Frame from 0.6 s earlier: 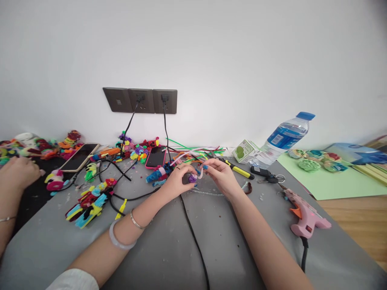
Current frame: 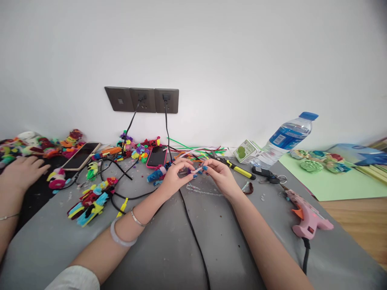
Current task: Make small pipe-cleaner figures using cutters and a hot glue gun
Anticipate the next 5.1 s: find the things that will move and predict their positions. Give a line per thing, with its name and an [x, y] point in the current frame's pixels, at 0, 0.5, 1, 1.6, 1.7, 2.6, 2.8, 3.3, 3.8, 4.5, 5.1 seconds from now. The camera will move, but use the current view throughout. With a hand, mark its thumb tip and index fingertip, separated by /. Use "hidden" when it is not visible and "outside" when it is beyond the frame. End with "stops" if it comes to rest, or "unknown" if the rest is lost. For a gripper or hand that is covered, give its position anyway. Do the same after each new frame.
purple pipe-cleaner figure: [193, 174] [194, 172] [196, 175] [198, 180] [198, 182] [195, 174] [194, 174] [195, 174] [193, 172] stops
short pale pink pipe cleaner: [198, 170] [200, 170] [201, 174] [200, 176] [200, 177] [197, 173] [197, 171] [196, 172] [194, 168] [190, 164] [189, 164]
yellow and black cutters: [233, 167] [233, 167] [233, 167] [233, 167] [233, 167] [233, 167] [233, 167] [233, 167] [224, 164] [241, 158] [212, 172]
left hand: [195, 174]/[194, 171] [197, 174]/[194, 175] [198, 179]/[195, 179] [200, 185]/[197, 184] [200, 185]/[197, 186] [193, 171]/[190, 174] [192, 171]/[189, 173] [194, 172]/[194, 171] [194, 169]/[189, 166] [193, 168]/[190, 167] [190, 165]/[188, 165]
right hand: [203, 167]/[203, 168] [204, 167]/[204, 167] [200, 175]/[200, 176] [199, 175]/[200, 176] [199, 175]/[200, 176] [201, 176]/[206, 178] [203, 170]/[204, 173] [200, 172]/[200, 174] [217, 167]/[222, 160] [233, 164]/[239, 153] [214, 182]/[208, 170]

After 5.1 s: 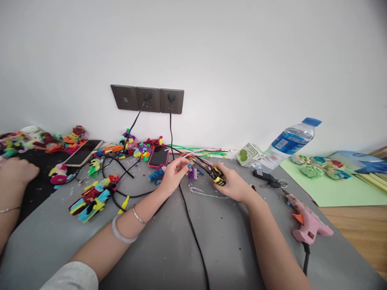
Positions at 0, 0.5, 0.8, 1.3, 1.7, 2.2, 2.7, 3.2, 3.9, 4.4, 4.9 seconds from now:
short pale pink pipe cleaner: [192, 164] [192, 164] [193, 169] [198, 171] [209, 162] [203, 169] [197, 176] stops
yellow and black cutters: [215, 173] [219, 167] [223, 167] [234, 172] stops
left hand: [193, 165]/[190, 165] [193, 165]/[189, 165] [193, 165]/[188, 165] [201, 175]/[194, 174] [192, 169]/[185, 167] [193, 178]/[194, 167] [187, 179]/[198, 170] [187, 179]/[198, 171] [190, 176]/[198, 171] stops
right hand: [216, 183]/[210, 171] [218, 175]/[214, 161] [221, 170]/[225, 160] [200, 171]/[200, 172] [215, 160]/[215, 161] [206, 164]/[206, 163] [200, 170]/[200, 169] [199, 170]/[199, 172] [200, 173]/[200, 173] stops

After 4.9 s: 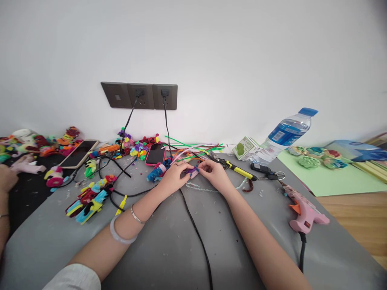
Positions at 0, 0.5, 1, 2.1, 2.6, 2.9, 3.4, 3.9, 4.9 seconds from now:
purple pipe-cleaner figure: [193, 172] [191, 167] [193, 165] [193, 166] [192, 166] [193, 165] [195, 165] stops
left hand: [189, 174]/[195, 170] [187, 172]/[193, 164] [191, 170]/[194, 161] [191, 170]/[193, 163] [190, 171]/[193, 164] [191, 171]/[191, 160] [194, 172]/[191, 163] [193, 174]/[196, 165] [194, 174]/[195, 163]
right hand: [199, 169]/[198, 170] [200, 163]/[200, 162] [196, 168]/[194, 162] [205, 211]/[204, 192] unknown

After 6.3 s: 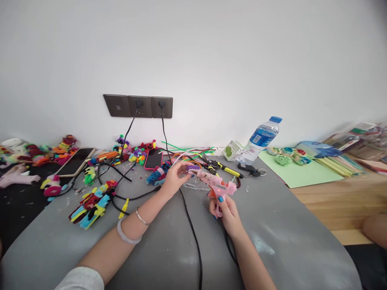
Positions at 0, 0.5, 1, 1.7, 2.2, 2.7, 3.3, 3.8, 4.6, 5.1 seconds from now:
pink hot glue gun: [215, 184] [215, 184] [217, 182] [220, 183] [217, 184] [215, 184] [216, 183] [218, 182] [231, 182] [232, 182]
right hand: [218, 196]/[210, 205] [217, 195]/[209, 200] [218, 194]/[210, 200] [219, 194]/[212, 200] [219, 196]/[208, 198] [218, 196]/[208, 199] [218, 195]/[211, 202] [219, 194]/[213, 203] [231, 191]/[219, 195] [232, 191]/[218, 189]

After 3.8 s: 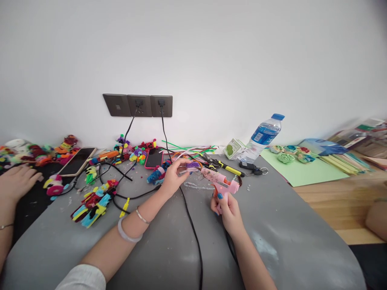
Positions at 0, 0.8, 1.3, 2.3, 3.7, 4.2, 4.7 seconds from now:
pink hot glue gun: [218, 181] [232, 181] [233, 181] [267, 189] hidden [288, 205] [288, 205]
left hand: [189, 172]/[191, 163] [190, 172]/[187, 164] [190, 173]/[186, 167] [190, 174]/[186, 168] stops
right hand: [219, 193]/[214, 202] [232, 190]/[219, 194] [233, 189]/[218, 188] [273, 195]/[249, 193] unknown

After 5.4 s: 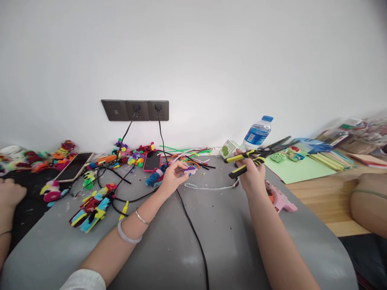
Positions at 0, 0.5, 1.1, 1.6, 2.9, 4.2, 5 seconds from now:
yellow and black cutters: [257, 157] [283, 163] [213, 182] [209, 180] [215, 174] [222, 179] [222, 179]
right hand: [243, 157]/[246, 151] [270, 162]/[270, 153] [211, 191]/[212, 182] [208, 190]/[209, 181] [212, 181]/[215, 175] [201, 173]/[196, 169] [204, 171]/[201, 166]

